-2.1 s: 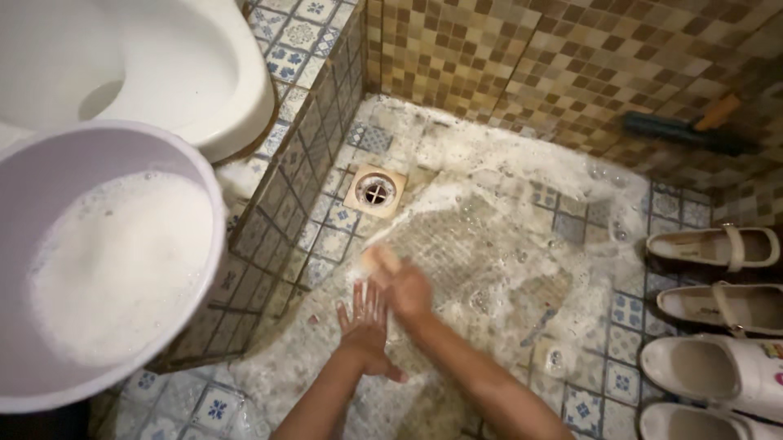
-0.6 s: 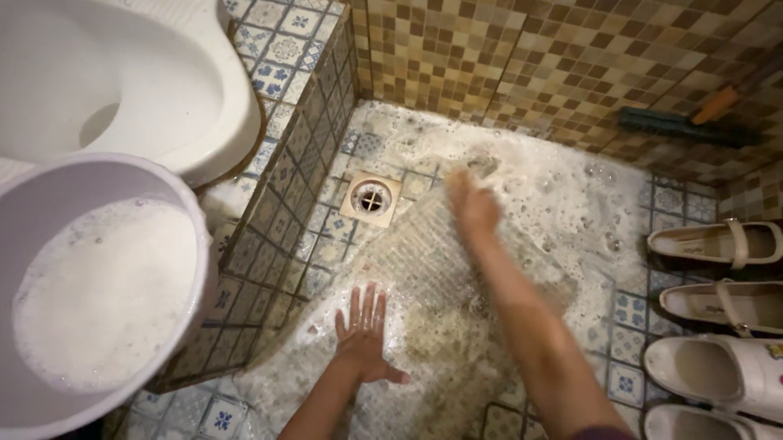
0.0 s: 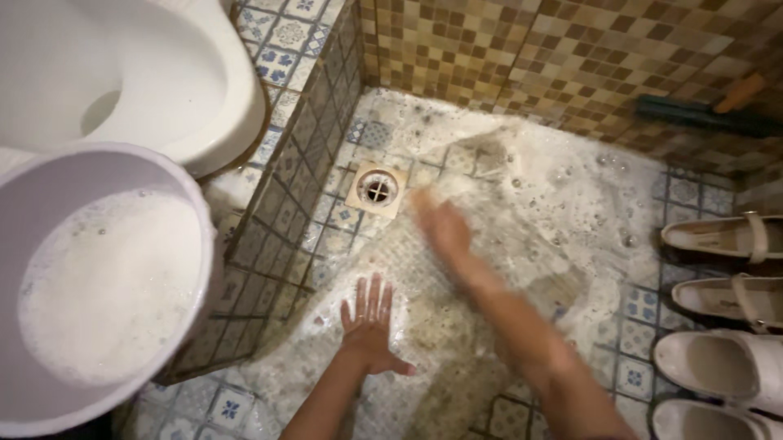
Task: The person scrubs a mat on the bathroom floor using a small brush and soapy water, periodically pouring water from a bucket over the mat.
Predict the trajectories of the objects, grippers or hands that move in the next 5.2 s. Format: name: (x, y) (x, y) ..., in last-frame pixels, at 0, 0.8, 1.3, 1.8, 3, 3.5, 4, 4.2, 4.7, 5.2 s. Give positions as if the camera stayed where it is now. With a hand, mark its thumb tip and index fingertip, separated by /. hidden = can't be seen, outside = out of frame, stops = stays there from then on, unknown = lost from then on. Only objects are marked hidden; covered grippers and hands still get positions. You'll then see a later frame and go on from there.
small tan scrub brush: (423, 205) (428, 299) (413, 349) (437, 349) (415, 401) (464, 311) (547, 247) (400, 326) (435, 268) (484, 234)
right hand: (422, 213)/(426, 196) (444, 300)/(455, 265) (430, 355)/(446, 319) (446, 354)/(462, 333) (430, 390)/(444, 352) (460, 324)/(482, 301) (528, 261)/(554, 249) (412, 333)/(426, 300) (438, 281)/(462, 252) (470, 246)/(496, 230)

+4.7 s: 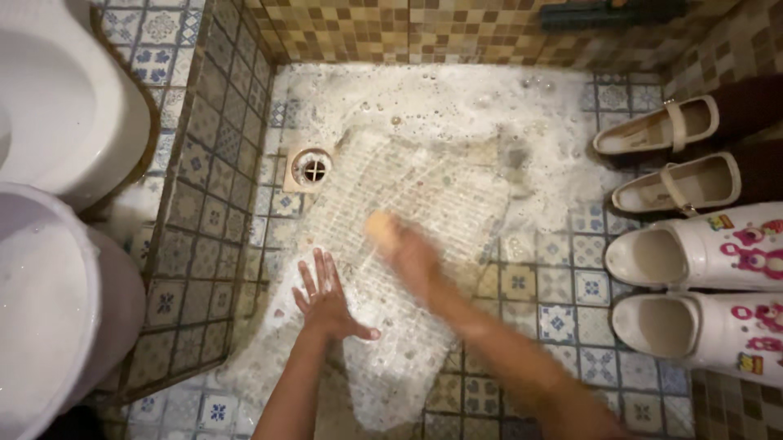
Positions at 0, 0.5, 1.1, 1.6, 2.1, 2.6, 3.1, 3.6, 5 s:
small tan scrub brush: (383, 230) (423, 186) (434, 183) (463, 156) (450, 145) (382, 173) (330, 239) (303, 244) (338, 220)
speckled cream woven mat: (385, 269) (373, 272) (375, 265) (376, 271) (375, 267) (368, 270) (370, 268) (368, 260) (383, 262)
left hand: (376, 339)/(322, 254) (373, 336)/(320, 252) (372, 332)/(321, 248) (375, 337)/(322, 253) (376, 335)/(323, 249) (374, 336)/(321, 252) (370, 339)/(325, 255) (369, 336)/(324, 258) (289, 357)/(260, 329)
right hand: (389, 242)/(405, 208) (412, 200)/(434, 179) (421, 195)/(452, 175) (446, 169)/(476, 154) (444, 151)/(463, 137) (390, 174)/(410, 154) (333, 247)/(331, 227) (312, 254)/(314, 217) (335, 236)/(349, 210)

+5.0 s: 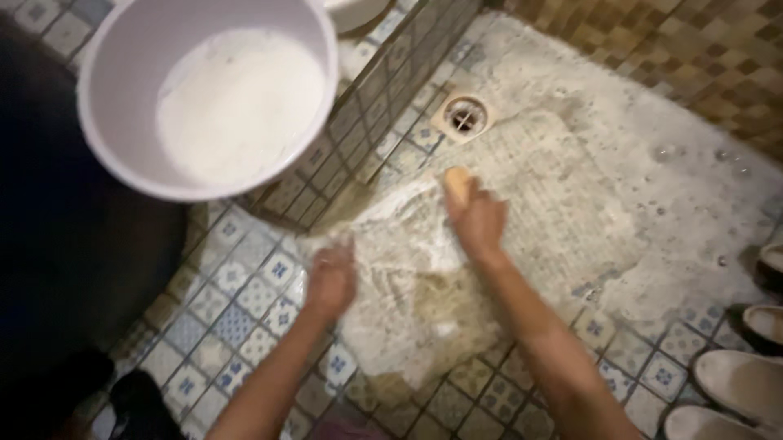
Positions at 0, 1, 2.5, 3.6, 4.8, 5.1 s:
small tan scrub brush: (459, 186) (430, 176) (537, 228) (376, 313) (448, 294) (551, 268)
speckled cream woven mat: (477, 244) (465, 250) (465, 263) (486, 236) stops
left hand: (353, 271)/(346, 234) (303, 257)/(297, 273) (323, 293)/(311, 291) (361, 298)/(361, 290) (379, 294)/(366, 278) (358, 295)/(355, 283)
right hand: (448, 198)/(473, 183) (419, 185)/(433, 179) (517, 238)/(525, 236) (381, 323)/(397, 319) (461, 294)/(467, 302) (537, 280)/(551, 300)

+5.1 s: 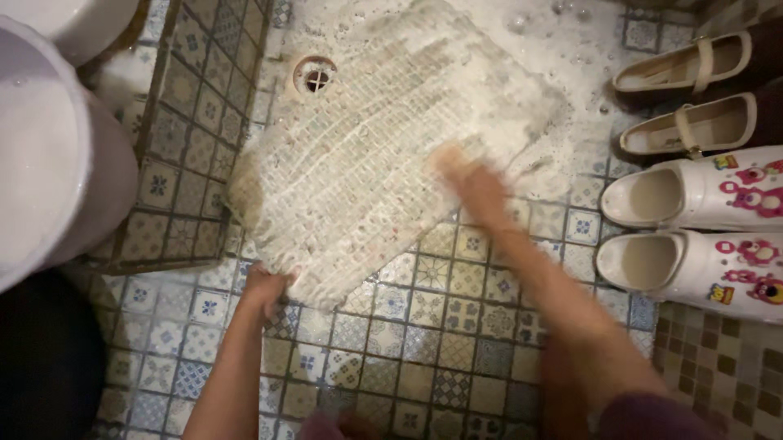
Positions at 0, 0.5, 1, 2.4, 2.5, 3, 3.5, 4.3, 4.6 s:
small tan scrub brush: (449, 161) (328, 248) (424, 134) (300, 191) (272, 232) (306, 154) (383, 28) (424, 1) (437, 56)
speckled cream woven mat: (385, 159) (382, 153) (393, 151) (384, 149) (386, 156) (386, 156) (385, 157) (366, 182) (389, 215)
left hand: (298, 274)/(291, 265) (302, 240)/(289, 243) (304, 245)/(299, 250) (270, 239)/(265, 239) (265, 245)/(260, 244) (267, 241)/(266, 238) (267, 241)/(258, 242) (252, 265)/(248, 264) (251, 301)/(242, 302)
right hand: (441, 178)/(463, 189) (333, 256)/(341, 232) (422, 135)/(430, 126) (315, 189)/(331, 180) (291, 218)/(311, 195) (312, 156)/(332, 157) (361, 50)/(375, 38) (424, 25)/(443, 1) (437, 82)/(448, 57)

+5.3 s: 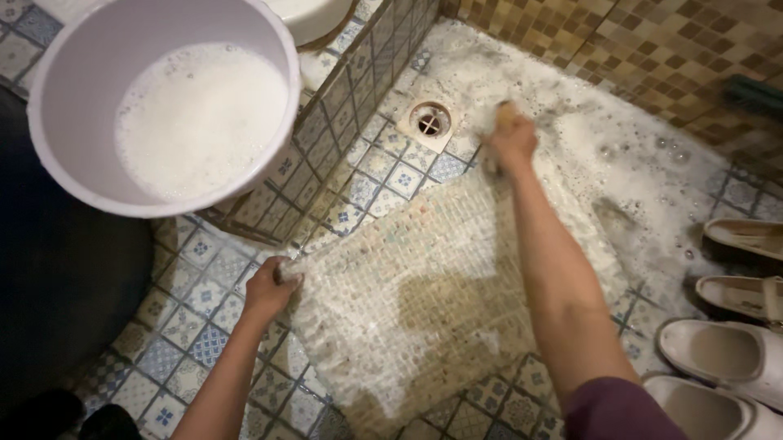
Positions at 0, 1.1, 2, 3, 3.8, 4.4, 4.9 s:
small tan scrub brush: (507, 119) (604, 80) (598, 250) (540, 154) (446, 174) (459, 161) (408, 194)
speckled cream woven mat: (447, 287) (434, 210) (452, 262) (457, 252) (457, 250) stops
left hand: (301, 279)/(286, 261) (318, 241)/(308, 233) (428, 363)/(444, 348) (312, 267)/(316, 250) (392, 294)/(355, 233) (394, 295)/(373, 217) (393, 294)/(385, 213)
right hand: (484, 135)/(509, 122) (584, 89)/(617, 84) (596, 258)/(608, 259) (530, 156)/(534, 139) (444, 187)/(448, 186) (463, 175)/(465, 180) (415, 202)/(415, 187)

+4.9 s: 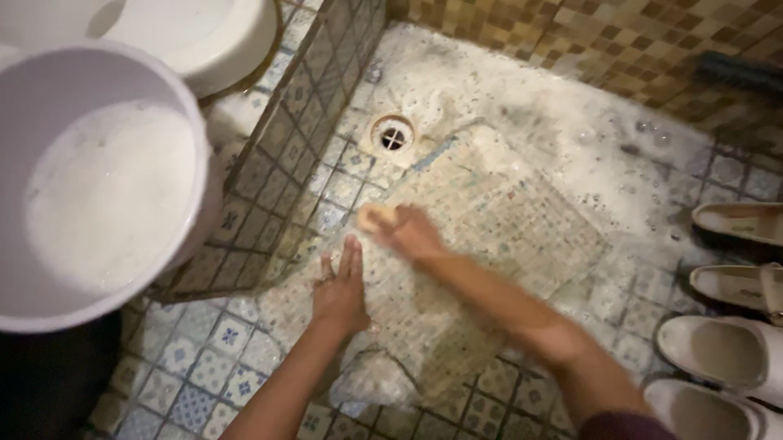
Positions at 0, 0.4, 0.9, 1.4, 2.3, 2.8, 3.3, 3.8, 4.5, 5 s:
small tan scrub brush: (377, 219) (419, 180) (522, 143) (541, 177) (422, 288) (537, 210) (594, 202) (487, 282) (583, 205) (463, 279)
speckled cream woven mat: (438, 269) (432, 278) (433, 267) (442, 261) (438, 262) (433, 255) (436, 257) (437, 252) stops
left hand: (374, 331)/(354, 246) (374, 335)/(354, 246) (375, 335)/(357, 247) (380, 336)/(359, 249) (381, 330)/(357, 246) (388, 317)/(388, 255) (411, 346)/(391, 257) (406, 343)/(421, 264) (404, 338)/(418, 257) (408, 345)/(415, 255)
right hand: (386, 226)/(384, 210) (412, 186)/(417, 177) (499, 148)/(508, 144) (512, 183)/(518, 182) (429, 288)/(434, 274) (526, 218)/(532, 204) (568, 204)/(578, 203) (484, 286)/(484, 278) (572, 198)/(592, 216) (459, 279)/(464, 266)

